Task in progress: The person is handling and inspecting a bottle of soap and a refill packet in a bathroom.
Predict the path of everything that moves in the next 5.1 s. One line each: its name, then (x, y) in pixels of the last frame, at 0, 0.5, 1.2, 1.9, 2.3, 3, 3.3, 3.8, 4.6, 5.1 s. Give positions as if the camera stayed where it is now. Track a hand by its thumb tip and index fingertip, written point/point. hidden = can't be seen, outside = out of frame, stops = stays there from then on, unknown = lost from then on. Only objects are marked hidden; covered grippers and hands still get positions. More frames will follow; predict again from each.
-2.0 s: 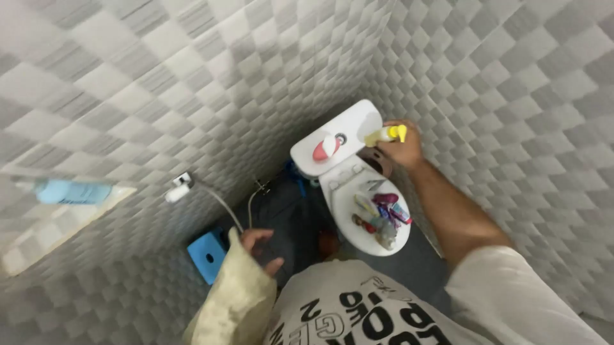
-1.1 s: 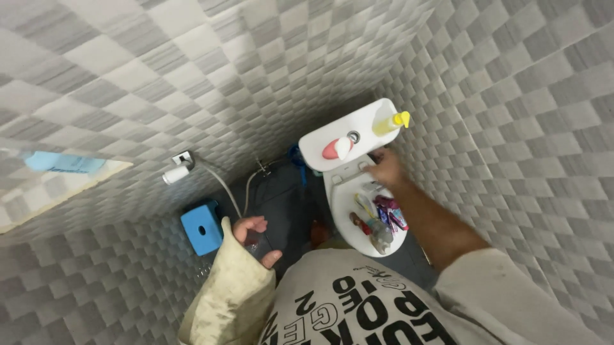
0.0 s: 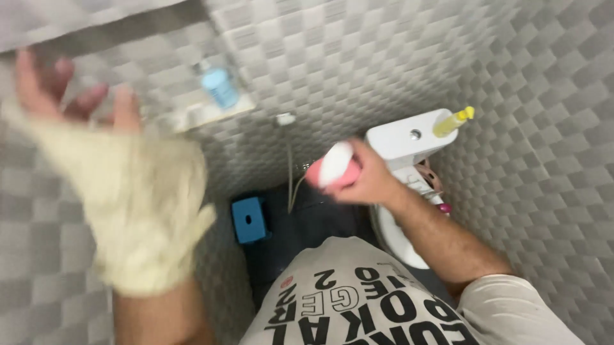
pink soap bottle: (331, 172) (148, 309) outside (387, 231) (376, 228) (336, 231) (356, 245) (392, 263) (380, 259) (356, 242)
white pump cap: (336, 162) outside outside (383, 205) (376, 194) (370, 213) (394, 235) (421, 241) (411, 240) (390, 231)
left hand: (127, 97)/(26, 58) (74, 120)/outside (192, 105)/(109, 102) (391, 254)/(378, 196) (394, 270)/(370, 205) (361, 258)/(350, 212) (376, 283)/(369, 236) (417, 304)/(400, 251) (405, 296)/(387, 246) (380, 271)/(364, 229)
right hand: (331, 191)/(339, 144) outside/(80, 295) outside (386, 267)/(401, 202) (368, 252)/(385, 201) (341, 217)/(371, 224) (370, 253)/(386, 236) (474, 222)/(474, 247) (409, 261)/(448, 258) (365, 253)/(389, 225)

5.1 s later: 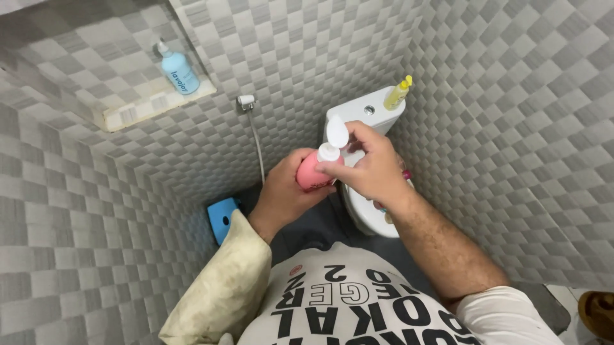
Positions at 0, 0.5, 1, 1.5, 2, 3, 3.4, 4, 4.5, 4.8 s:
pink soap bottle: (315, 173) (318, 172) (343, 162) (355, 161) (332, 156) (289, 159) (295, 159) (318, 167) (376, 150) (374, 136)
white pump cap: (334, 139) (331, 140) (365, 121) (370, 117) (344, 117) (306, 115) (297, 100) (314, 126) (355, 129) (348, 122)
left hand: (336, 189)/(318, 155) (336, 188)/(320, 155) (361, 176)/(342, 145) (376, 174)/(354, 145) (349, 170)/(329, 141) (302, 176)/(291, 141) (304, 183)/(282, 141) (321, 186)/(321, 150) (378, 165)/(377, 142) (385, 147)/(371, 133)
right hand: (317, 164)/(334, 138) (321, 168)/(340, 109) (352, 142)/(364, 98) (366, 144)/(384, 88) (351, 137)/(364, 85) (288, 141)/(301, 116) (287, 130)/(294, 106) (323, 136)/(333, 112) (467, 179)/(464, 182) (410, 190)/(413, 188)

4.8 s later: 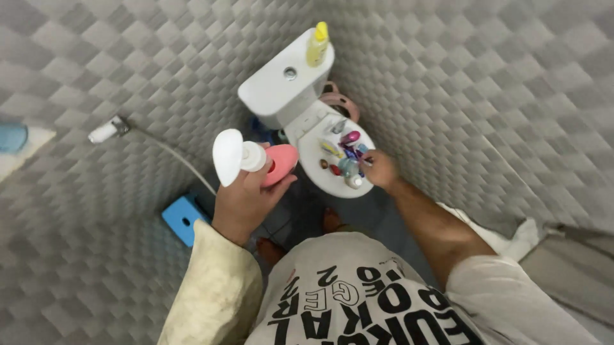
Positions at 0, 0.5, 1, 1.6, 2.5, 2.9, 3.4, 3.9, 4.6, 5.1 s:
pink soap bottle: (278, 164) (226, 184) (206, 182) (173, 200) (112, 158) (62, 142) (123, 153) (135, 175) (163, 179) (115, 178)
white pump cap: (236, 156) (181, 199) (156, 193) (120, 198) (65, 125) outside outside (8, 112) (57, 128) (26, 151)
yellow My Baby refill pouch: (331, 149) (331, 149) (322, 139) (269, 78) (252, 82) (237, 94) stops
left hand: (296, 175)/(272, 161) (244, 191)/(217, 190) (224, 187)/(191, 178) (199, 204)/(153, 193) (136, 173)/(97, 138) (112, 157)/(8, 95) (145, 177)/(48, 113) (160, 200)/(73, 141) (183, 210)/(119, 132) (143, 192)/(81, 138)
right hand: (360, 161)/(363, 157) (336, 167)/(342, 156) (332, 156)/(334, 151) (290, 84)/(285, 83) (282, 98)/(277, 83) (273, 112)/(268, 92) (152, 189)/(134, 135) (156, 210)/(129, 149) (181, 217)/(161, 160) (265, 116)/(287, 98)

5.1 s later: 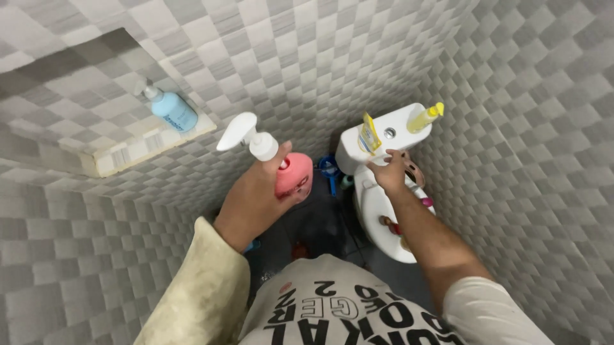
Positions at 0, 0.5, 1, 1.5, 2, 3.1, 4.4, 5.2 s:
pink soap bottle: (295, 175) (259, 173) (292, 159) (400, 184) (448, 245) (341, 234) (380, 267) (360, 259)
white pump cap: (249, 137) (218, 146) (257, 121) (379, 120) (429, 166) (328, 153) (365, 184) (348, 176)
yellow My Baby refill pouch: (368, 135) (370, 135) (397, 120) (561, 183) outside (409, 340) outside outside
left hand: (305, 192)/(289, 139) (269, 195)/(257, 150) (299, 180)/(292, 125) (394, 210)/(413, 144) (449, 266)/(461, 192) (335, 249)/(350, 191) (374, 276)/(391, 224) (350, 268)/(372, 218)
right hand: (367, 161)/(388, 151) (375, 148)/(378, 153) (412, 134)/(404, 138) (580, 164)/(573, 159) outside (495, 248)/(480, 240) (558, 282)/(539, 267) (532, 276)/(516, 260)

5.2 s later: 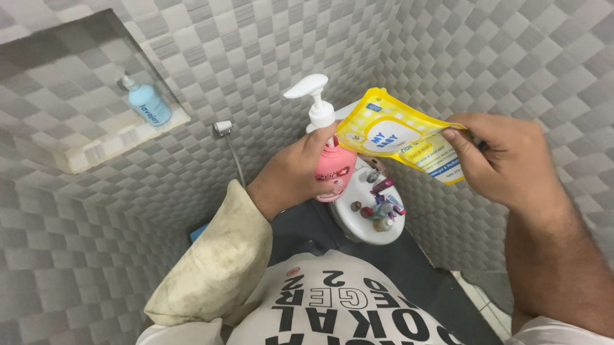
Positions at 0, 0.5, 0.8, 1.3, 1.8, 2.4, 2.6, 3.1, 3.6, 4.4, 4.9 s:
pink soap bottle: (334, 170) (359, 170) (362, 168) (342, 168) (336, 164) (361, 165) (364, 166) (344, 165) (323, 168) (340, 164) (370, 159)
white pump cap: (315, 99) (337, 101) (338, 99) (320, 97) (316, 94) (338, 98) (340, 99) (321, 96) (302, 95) (319, 95) (346, 91)
yellow My Baby refill pouch: (398, 135) (424, 136) (425, 133) (404, 132) (397, 130) (424, 130) (426, 130) (405, 130) (384, 134) (401, 130) (432, 121)
left hand: (327, 186)/(337, 127) (358, 188)/(361, 125) (360, 189)/(363, 124) (344, 186)/(344, 123) (337, 181)/(338, 120) (362, 186)/(361, 122) (363, 187)/(364, 122) (345, 186)/(345, 121) (325, 190)/(326, 121) (342, 186)/(342, 119) (371, 180)/(371, 114)
right hand: (450, 131)/(440, 126) (478, 127)/(468, 129) (482, 126)/(470, 126) (458, 124)/(446, 122) (449, 121)/(438, 117) (478, 121)/(466, 121) (481, 120)/(468, 120) (456, 121)/(447, 120) (437, 127)/(427, 127) (453, 120)/(441, 118) (485, 110)/(473, 109)

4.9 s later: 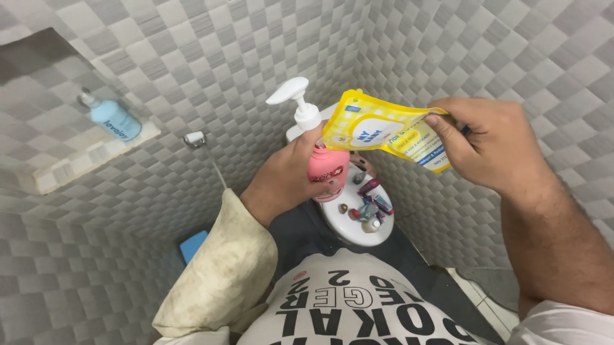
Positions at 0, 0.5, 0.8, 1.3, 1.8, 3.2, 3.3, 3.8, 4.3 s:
pink soap bottle: (328, 170) (334, 166) (330, 167) (298, 171) (306, 163) (297, 163) (295, 165) (296, 170) (314, 170)
white pump cap: (298, 101) (303, 100) (299, 99) (273, 99) (279, 92) (281, 93) (279, 95) (277, 101) (292, 99)
yellow My Baby refill pouch: (383, 128) (388, 126) (386, 126) (356, 134) (361, 125) (356, 131) (352, 133) (351, 138) (371, 136)
left hand: (330, 190)/(326, 123) (338, 185)/(331, 121) (334, 190)/(328, 120) (300, 194)/(300, 123) (308, 182)/(305, 116) (300, 182)/(303, 120) (297, 186)/(300, 121) (297, 186)/(304, 125) (315, 190)/(317, 124)
right hand: (432, 116)/(422, 115) (437, 112)/(426, 113) (435, 112)/(425, 114) (403, 125)/(395, 123) (410, 115)/(402, 115) (403, 125)/(397, 129) (399, 127)/(392, 126) (397, 129)/(391, 130) (421, 125)/(415, 127)

